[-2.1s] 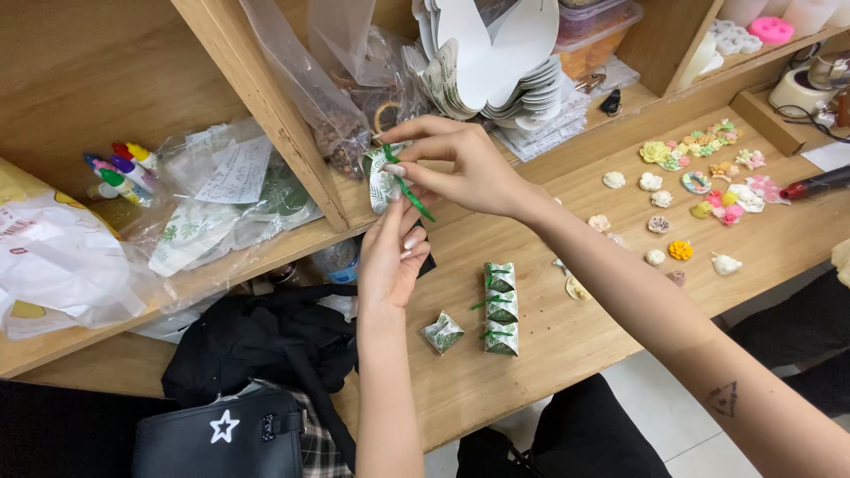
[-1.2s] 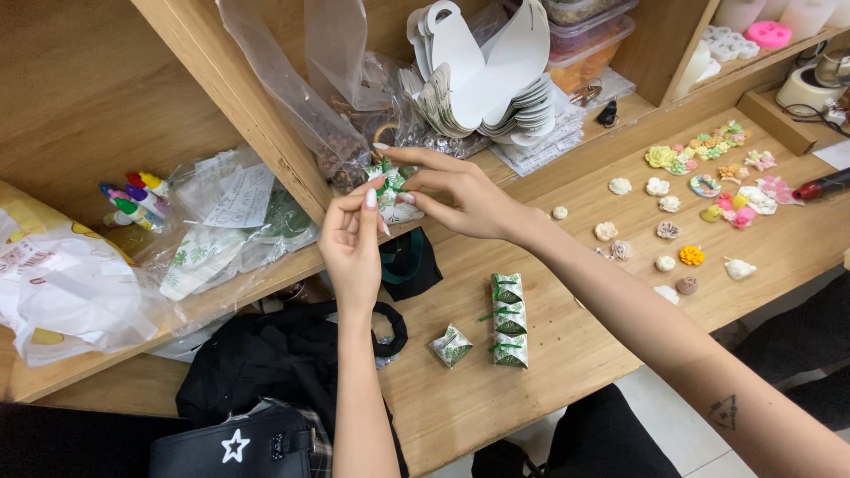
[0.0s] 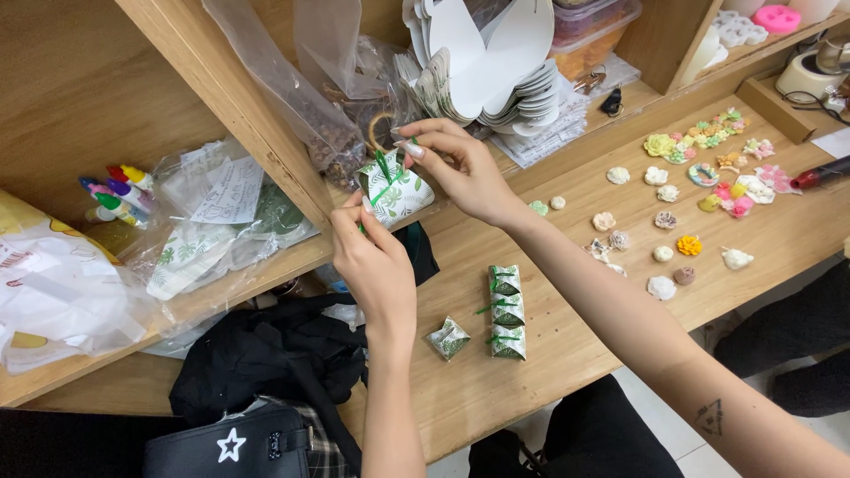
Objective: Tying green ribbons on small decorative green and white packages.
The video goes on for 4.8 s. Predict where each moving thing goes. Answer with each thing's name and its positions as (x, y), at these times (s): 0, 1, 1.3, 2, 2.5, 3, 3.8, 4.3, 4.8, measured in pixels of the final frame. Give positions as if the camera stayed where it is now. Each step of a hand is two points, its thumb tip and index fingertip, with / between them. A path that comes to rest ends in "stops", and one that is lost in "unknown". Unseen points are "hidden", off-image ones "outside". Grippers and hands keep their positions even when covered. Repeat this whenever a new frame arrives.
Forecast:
green satin ribbon: (386, 177) (400, 171) (401, 172) (400, 171) (403, 180) (402, 180) (386, 183) (393, 195) (382, 191)
left hand: (366, 208)/(366, 212) (410, 199)/(413, 183) (403, 192)/(404, 177) (412, 198)/(413, 180) (409, 206)/(411, 191) (411, 207)/(413, 192) (396, 201)/(377, 186) (389, 211)/(370, 196) (382, 212)/(361, 214)
right hand: (417, 152)/(408, 163) (441, 194)/(431, 179) (442, 189)/(430, 173) (437, 210)/(431, 198) (431, 192)/(411, 173) (426, 190)/(422, 177) (432, 202)/(427, 193) (415, 209)/(386, 182) (396, 187)/(377, 178)

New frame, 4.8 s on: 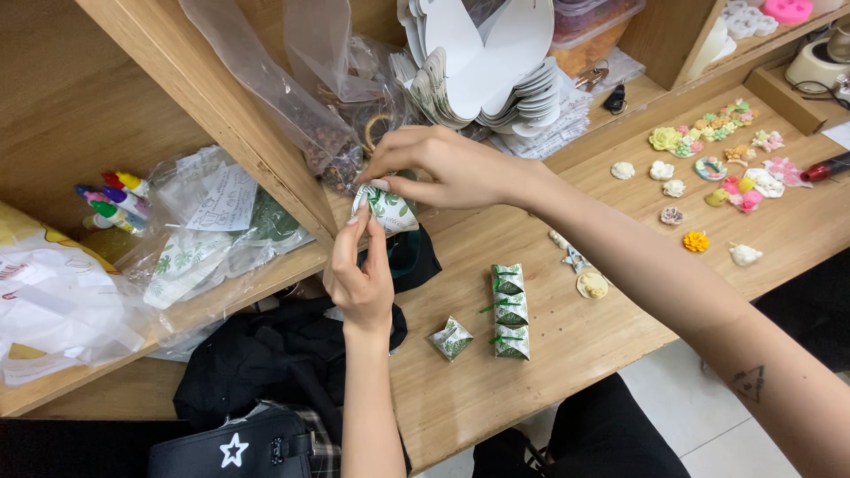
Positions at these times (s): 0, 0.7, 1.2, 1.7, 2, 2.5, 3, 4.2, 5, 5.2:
green and white leaf-print gift box: (385, 210) (387, 209) (387, 208) (388, 200) (389, 198) (404, 214) (494, 330) (507, 342) (504, 376) (504, 376)
green satin ribbon: (372, 194) (372, 202) (378, 204) (379, 196) (379, 196) (386, 198) (478, 302) (499, 339) (498, 373) (498, 373)
left hand: (372, 215)/(350, 219) (371, 215)/(359, 208) (378, 215)/(373, 207) (383, 220)/(381, 225) (383, 226)/(381, 226) (419, 231)/(342, 207) (481, 338)/(456, 306) (523, 368)/(486, 346) (454, 345)/(431, 324) (459, 356)/(438, 334)
right hand: (387, 190)/(366, 180) (380, 200)/(368, 194) (384, 192)/(376, 189) (384, 171)/(386, 161) (389, 167)/(384, 158) (441, 217)/(409, 139) (530, 351)/(491, 289) (519, 357)/(527, 325) (527, 373)/(527, 355) (507, 381)/(503, 318)

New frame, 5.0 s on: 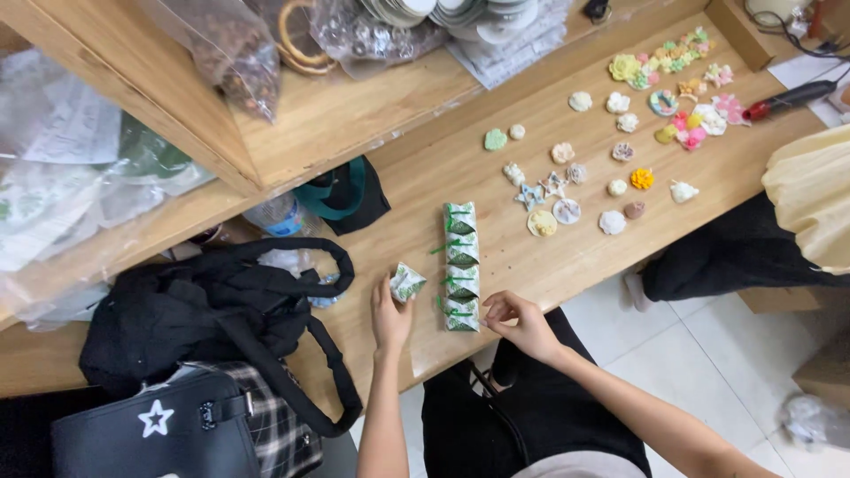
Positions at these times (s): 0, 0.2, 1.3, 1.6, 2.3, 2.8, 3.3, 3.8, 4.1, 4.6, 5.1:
green and white leaf-print gift box: (406, 283) (421, 311) (305, 171) (280, 192) (331, 240) stops
left hand: (412, 296)/(387, 274) (418, 309)/(395, 286) outside unknown
right hand: (487, 324)/(487, 306) (468, 334)/(466, 270) (336, 169)/(334, 92) (319, 145)/(318, 72) unknown

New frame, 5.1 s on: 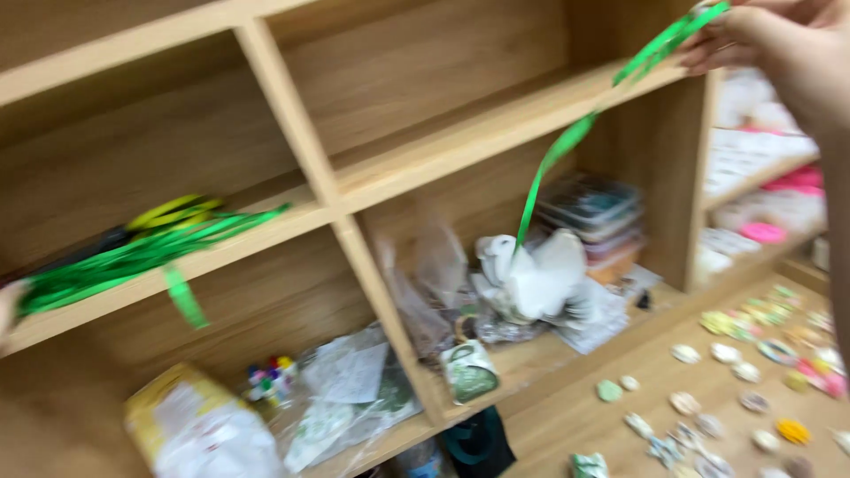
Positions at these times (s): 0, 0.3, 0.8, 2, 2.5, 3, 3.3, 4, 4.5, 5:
green and white leaf-print gift box: (469, 372) (469, 372) (469, 372) (508, 326) (584, 373) (603, 390) (604, 389) (571, 351) (515, 315) (513, 316)
green satin ribbon: (574, 133) (716, 189) (637, 391) (646, 423) (647, 404) (632, 398) (636, 389) (608, 339) (541, 305) (538, 301)
left hand: (93, 270)/(96, 283) (191, 391)/(201, 366) (583, 396)/(572, 362) (532, 338)/(486, 308) (609, 383)/(558, 347) (623, 394)/(587, 375) (622, 395)/(587, 376) (583, 354)/(552, 332) (536, 328)/(473, 295) (486, 303)/(482, 290)
right hand: (713, 22)/(689, 39) (706, 138)/(715, 135) (634, 375)/(636, 370) (652, 435)/(639, 415) (670, 410)/(667, 404) (650, 397)/(652, 404) (658, 386)/(659, 396) (592, 346)/(594, 338) (511, 301)/(516, 299) (509, 295)/(515, 293)

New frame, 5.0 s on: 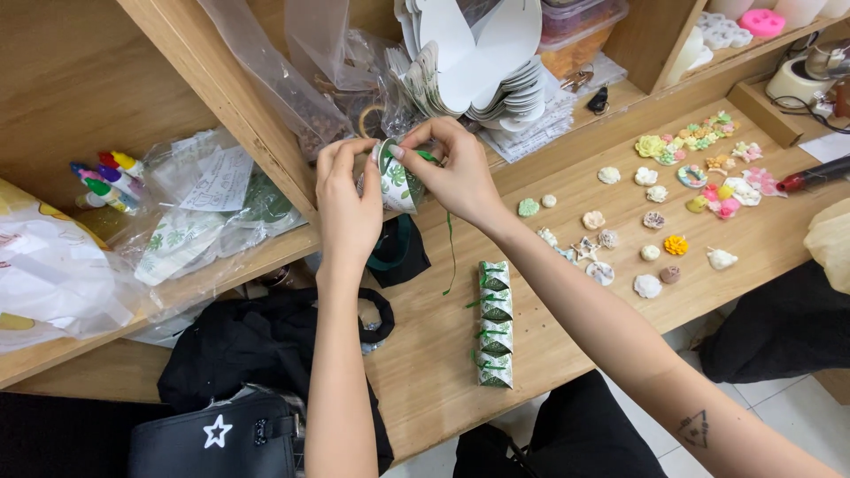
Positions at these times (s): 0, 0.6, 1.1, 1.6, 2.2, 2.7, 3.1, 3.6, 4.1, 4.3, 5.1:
green and white leaf-print gift box: (397, 178) (400, 179) (397, 180) (404, 181) (397, 180) (386, 176) (383, 175) (381, 177) (380, 181) (381, 178) (498, 446)
green satin ribbon: (436, 162) (432, 159) (451, 211) (442, 211) (400, 159) (384, 157) (372, 166) (373, 162) (374, 166) (370, 174) (524, 396)
left hand: (369, 159)/(366, 142) (379, 156)/(375, 149) (357, 149)/(343, 128) (367, 150)/(368, 153) (353, 153)/(353, 164) (322, 218)/(343, 239) (345, 237)/(354, 231) (354, 198)/(338, 178) (382, 187)/(329, 177) (416, 202)/(330, 169) (493, 444)/(493, 404)
right hand: (400, 152)/(409, 151) (399, 154)/(405, 146) (400, 150)/(414, 130) (404, 152)/(417, 134) (417, 157)/(423, 141) (418, 172)/(414, 151) (411, 162)/(413, 156) (408, 165)/(412, 159) (404, 171)/(410, 163) (404, 173)/(411, 165) (570, 394)/(516, 384)

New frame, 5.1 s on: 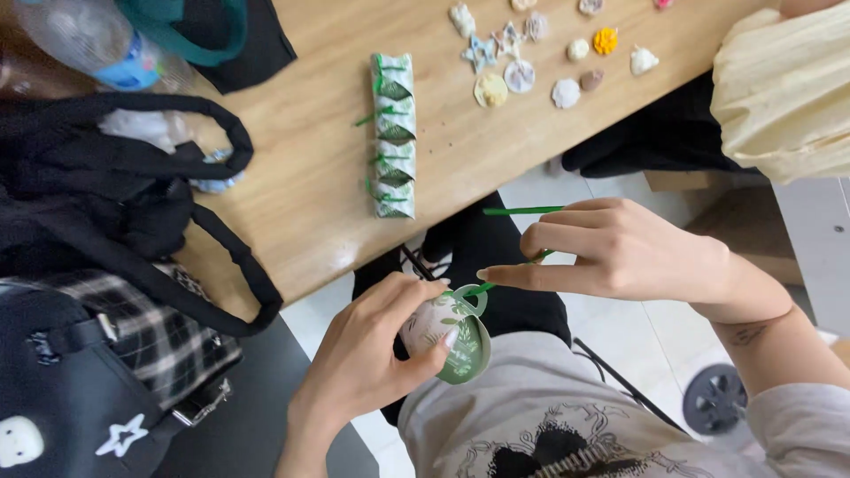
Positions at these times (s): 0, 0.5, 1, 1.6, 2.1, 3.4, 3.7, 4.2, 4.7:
green and white leaf-print gift box: (448, 337) (470, 351) (485, 337) (480, 317) (479, 313) (476, 322) stops
green satin ribbon: (489, 284) (509, 294) (500, 295) (481, 281) (477, 273) (496, 278) (513, 250) (517, 251) (489, 251)
left hand: (443, 337)/(436, 287) (477, 343)/(470, 314) (500, 342)/(487, 303) (497, 322)/(476, 285) (493, 311)/(469, 277) (463, 289)/(461, 287) (465, 290)/(462, 286) (477, 298)/(471, 285) (467, 294)/(466, 287)
right hand: (544, 274)/(482, 272) (516, 313)/(503, 300) (507, 288)/(498, 279) (476, 274)/(471, 265) (462, 269)/(464, 258) (504, 279)/(504, 277) (521, 298)/(524, 300) (519, 305)/(522, 306) (645, 270)/(559, 294)

